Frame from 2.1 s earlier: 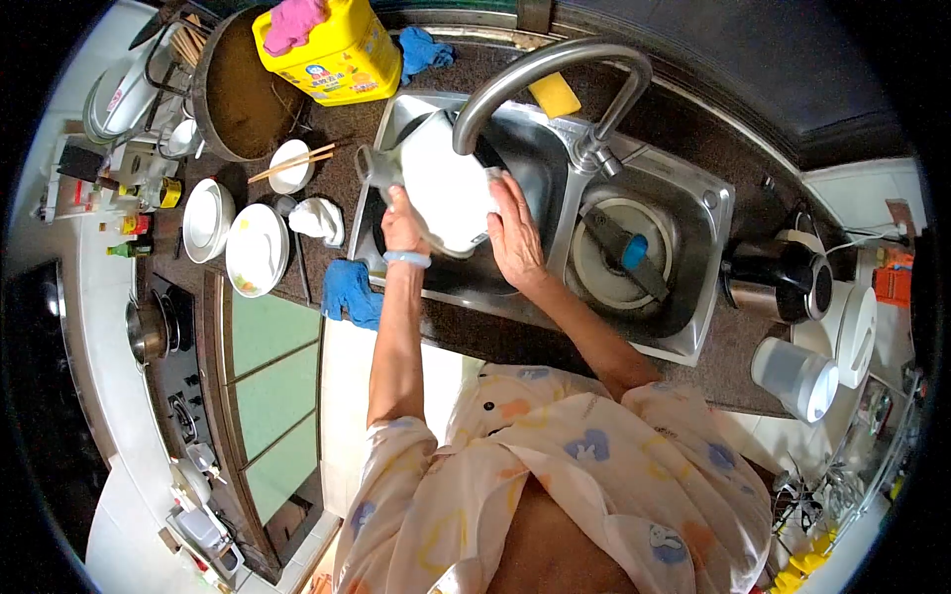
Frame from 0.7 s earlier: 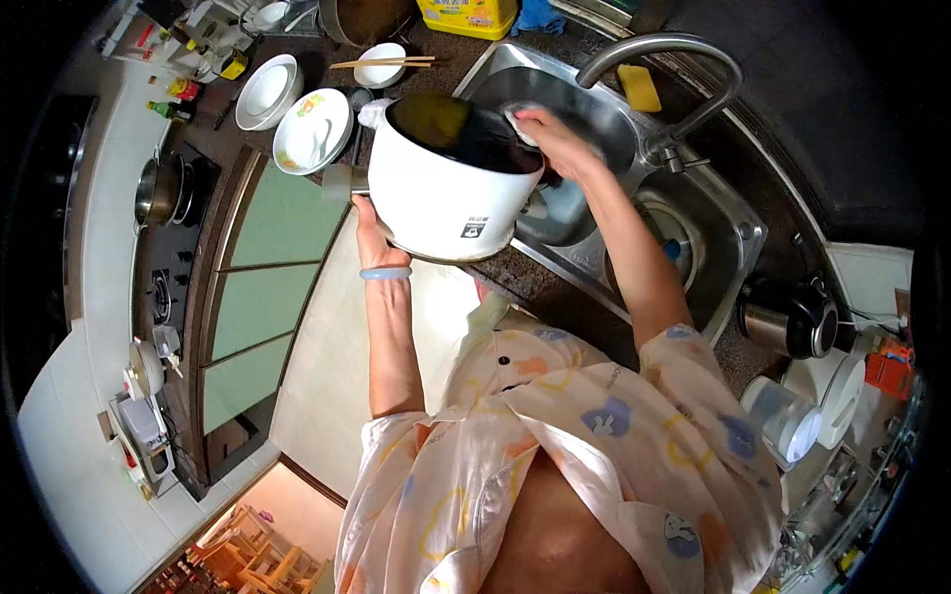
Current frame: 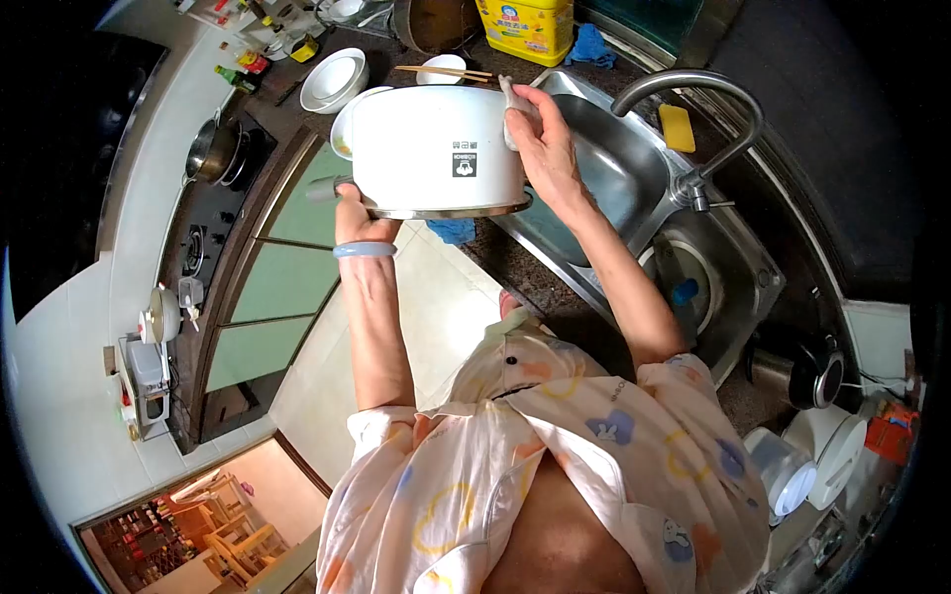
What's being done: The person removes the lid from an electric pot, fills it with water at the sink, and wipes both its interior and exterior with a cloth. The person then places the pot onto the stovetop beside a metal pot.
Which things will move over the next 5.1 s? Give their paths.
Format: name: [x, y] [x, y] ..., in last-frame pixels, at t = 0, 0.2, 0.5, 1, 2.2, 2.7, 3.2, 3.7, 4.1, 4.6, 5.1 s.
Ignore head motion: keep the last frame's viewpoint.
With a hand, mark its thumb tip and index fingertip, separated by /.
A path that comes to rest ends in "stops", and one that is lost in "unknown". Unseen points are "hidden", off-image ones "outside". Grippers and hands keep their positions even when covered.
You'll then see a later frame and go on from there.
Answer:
white electric pot: [438, 151] [416, 167] [415, 183] [415, 183] [427, 183] [427, 177] [433, 177] [435, 180] [440, 169] stops
small grayish-white wiping cloth: [513, 108] [487, 123] [470, 140] hidden [384, 117] [402, 123] [426, 124] [391, 118] [483, 170] [469, 173] [490, 168]
left hand: [338, 181]/[368, 167] [326, 201]/[345, 189] [336, 217]/[350, 208] [337, 204]/[358, 195] [353, 185]/[375, 177] [358, 181]/[380, 172] [365, 172]/[388, 165] [362, 173]/[381, 168] [353, 167]/[367, 165] stops
right hand: [510, 117]/[516, 93] [484, 130]/[489, 109] [465, 150]/[470, 128] [397, 159]/[384, 142] [401, 134]/[395, 125] [425, 132]/[411, 123] [448, 128]/[437, 117] [417, 137]/[402, 125] [503, 193]/[485, 178] [486, 203]/[468, 194] [419, 188]/[403, 179]

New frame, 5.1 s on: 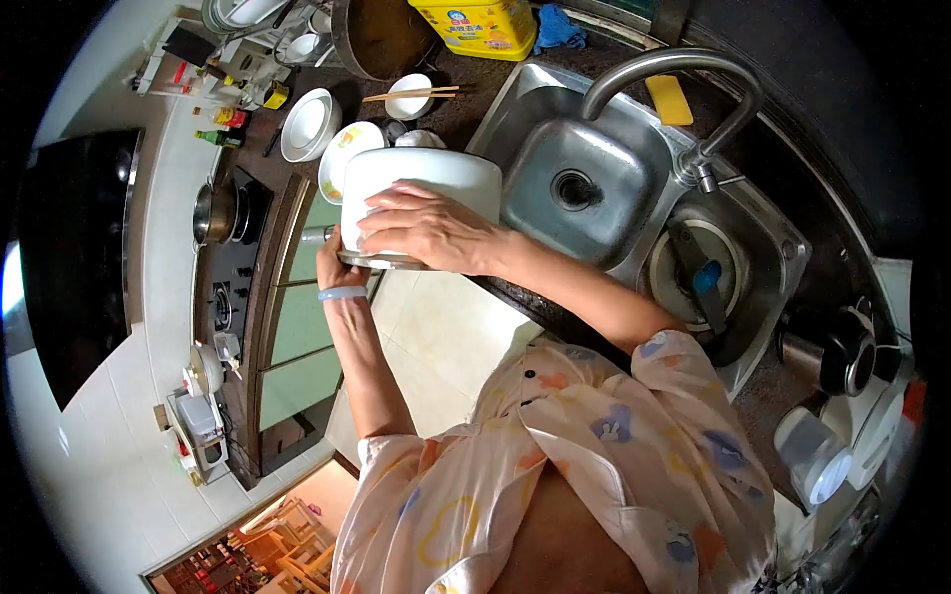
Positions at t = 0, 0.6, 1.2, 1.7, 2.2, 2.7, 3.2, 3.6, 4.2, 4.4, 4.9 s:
white electric pot: [421, 200] [412, 215] [393, 207] [405, 227] [428, 240] [401, 190] [414, 193] [409, 195] [429, 205] [429, 211] [421, 218]
small grayish-white wiping cloth: [467, 205] [490, 190] [440, 194] hidden hidden hidden hidden hidden hidden [478, 144] [469, 147]
left hand: [337, 224]/[348, 219] [326, 234]/[338, 231] [323, 250]/[330, 244] [327, 257]/[337, 249] [330, 258]/[353, 244] [314, 245]/[333, 229] [356, 253]/[339, 221] [365, 255]/[354, 238] [377, 261]/[355, 239] [382, 272]/[361, 245] [365, 304]/[351, 259]
right hand: [394, 254]/[375, 248] [482, 179]/[465, 196] [414, 243]/[436, 197] [486, 216]/[495, 225] [499, 194]/[485, 205] [500, 95]/[471, 109] [506, 115]/[486, 119] [494, 121]/[471, 123] [505, 136]/[486, 135] [497, 141]/[483, 137] [483, 151]/[473, 145]

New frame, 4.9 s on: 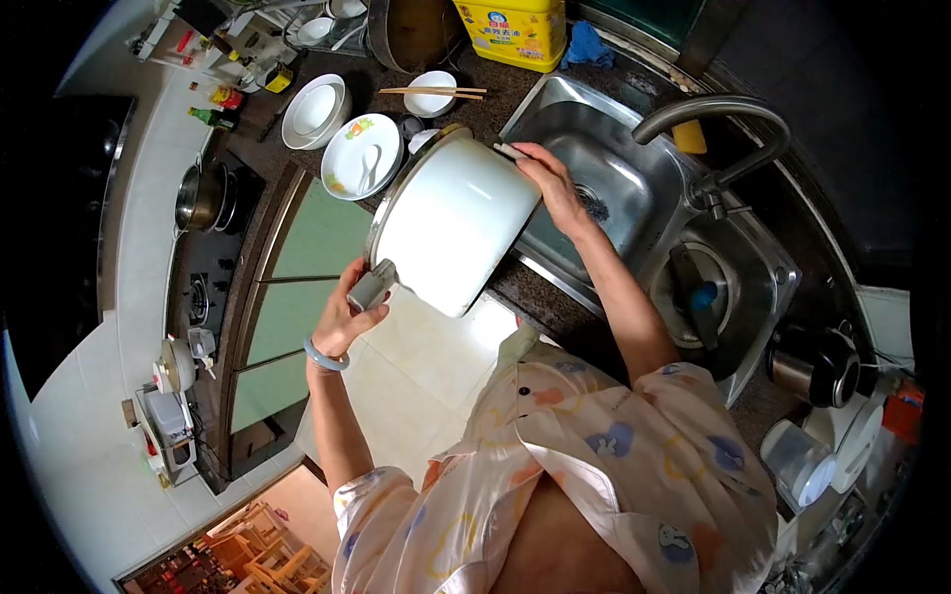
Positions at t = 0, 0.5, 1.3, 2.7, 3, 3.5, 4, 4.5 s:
white electric pot: [453, 221] [447, 236] [432, 244] [429, 247] [430, 248] [425, 248] stops
small grayish-white wiping cloth: [508, 153] hidden hidden [480, 199] [449, 270] [429, 297] [437, 303] [424, 311]
left hand: [386, 309]/[367, 258] [390, 290]/[378, 262] [385, 303]/[374, 275] [388, 302]/[381, 277] [387, 297]/[379, 271] [382, 284]/[378, 262] [381, 283]/[380, 264] [386, 290]/[382, 274]
right hand: [524, 159]/[510, 151] [430, 182]/[437, 158] [410, 200]/[402, 181] [504, 221]/[490, 201] [474, 297]/[457, 279] [443, 322]/[435, 305] [442, 320]/[441, 311] [424, 311]/[443, 256]

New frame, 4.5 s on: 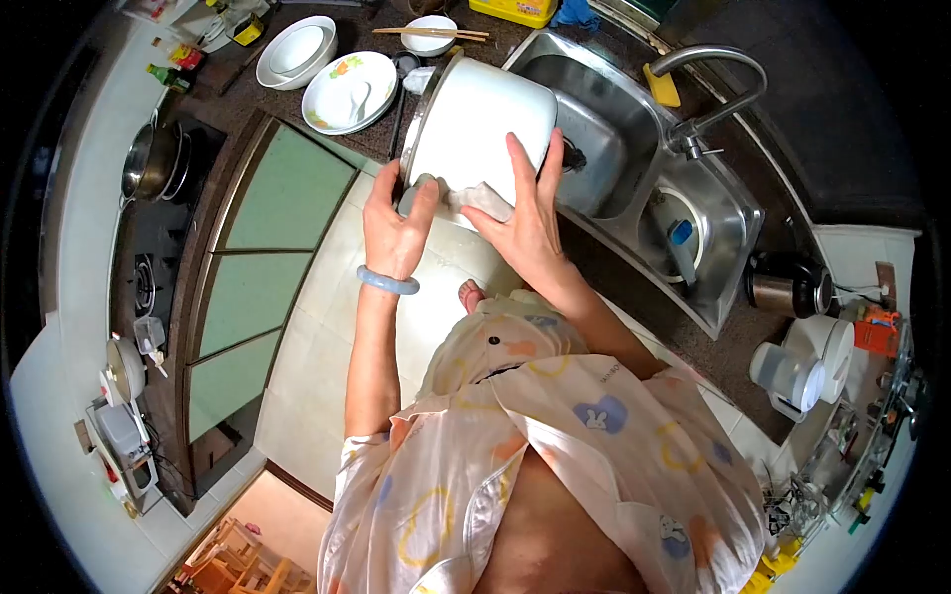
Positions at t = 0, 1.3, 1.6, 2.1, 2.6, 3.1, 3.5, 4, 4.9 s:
white electric pot: [477, 141] [491, 137] [492, 132] [493, 129] [496, 125] [492, 119] [482, 107] [479, 130] [482, 135]
small grayish-white wiping cloth: [481, 202] [488, 215] [520, 202] [542, 184] [529, 195] [543, 132] [474, 152] [453, 91] [499, 77]
left hand: [433, 183]/[415, 175] [458, 170]/[440, 159] [467, 174]/[451, 172] [470, 175]/[453, 162] [470, 173]/[454, 163] [465, 180]/[449, 174] [459, 191]/[440, 170] [466, 222]/[442, 195] [446, 145]/[435, 169]
right hand: [473, 209]/[516, 136] [474, 214]/[558, 162] [500, 214]/[548, 167] [532, 184]/[546, 167] [521, 200]/[547, 157] [523, 150]/[568, 86] [481, 168]/[481, 133] [458, 111]/[472, 80] [491, 82]/[506, 71]

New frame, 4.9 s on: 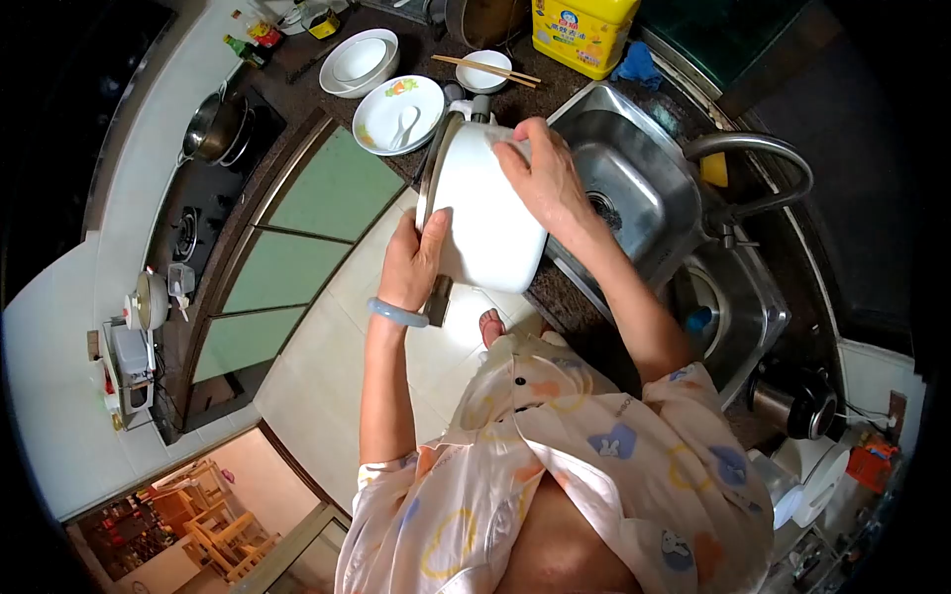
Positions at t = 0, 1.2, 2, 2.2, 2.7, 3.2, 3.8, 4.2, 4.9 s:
white electric pot: [483, 203] [496, 212] [492, 215] [488, 225] stops
small grayish-white wiping cloth: [513, 146] [461, 189] [478, 171] [493, 144] [497, 165] [490, 123] [543, 161] [528, 221] [562, 183]
left hand: [442, 211]/[437, 226] [424, 182]/[431, 222] [415, 200]/[422, 237] [414, 210]/[423, 247] [410, 213]/[417, 253] [414, 210]/[420, 250] [412, 217]/[417, 257] [409, 210]/[417, 252] [416, 218]/[415, 258]
right hand: [502, 151]/[523, 139] [489, 223]/[478, 192] [500, 215]/[500, 177] [513, 143]/[505, 139] [519, 182]/[518, 167] [500, 146]/[491, 121] [567, 172]/[552, 180] [544, 265]/[543, 233] [574, 223]/[570, 198]

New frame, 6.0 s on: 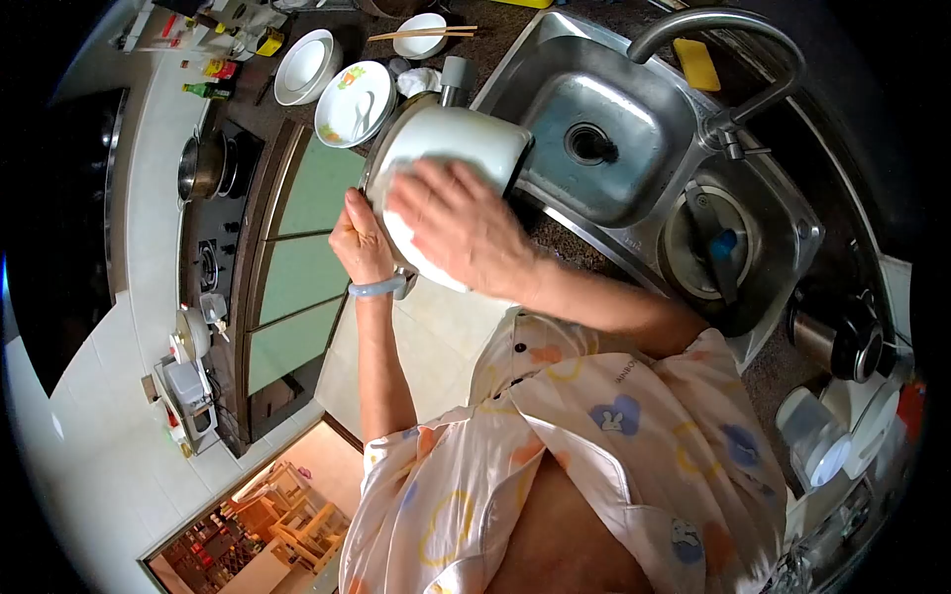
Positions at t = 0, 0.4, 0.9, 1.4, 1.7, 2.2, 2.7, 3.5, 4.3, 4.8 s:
white electric pot: [443, 190] [443, 193] [434, 195] [436, 176] [398, 138] [414, 158] [416, 169] [424, 172] [427, 180] [424, 199]
small grayish-white wiping cloth: [395, 177] [455, 221] [487, 109] [469, 94] [423, 56] [437, 83] [401, 157] [406, 195] [487, 115] [460, 118]
left hand: [352, 191]/[374, 220] [349, 203]/[372, 230] [345, 230]/[371, 254] [379, 149]/[379, 180] [332, 134]/[340, 161] [358, 167]/[365, 196] [363, 168]/[368, 193] [364, 183]/[372, 209] [369, 196]/[369, 219] [360, 242]/[359, 267]
right hand: [415, 230]/[406, 197] [486, 253]/[468, 241] [518, 113]/[496, 111] [493, 93]/[477, 96] [452, 58]/[435, 56] [471, 98]/[456, 85] [436, 199]/[417, 173] [446, 234]/[425, 206] [511, 142]/[498, 122] [486, 136]/[474, 125]

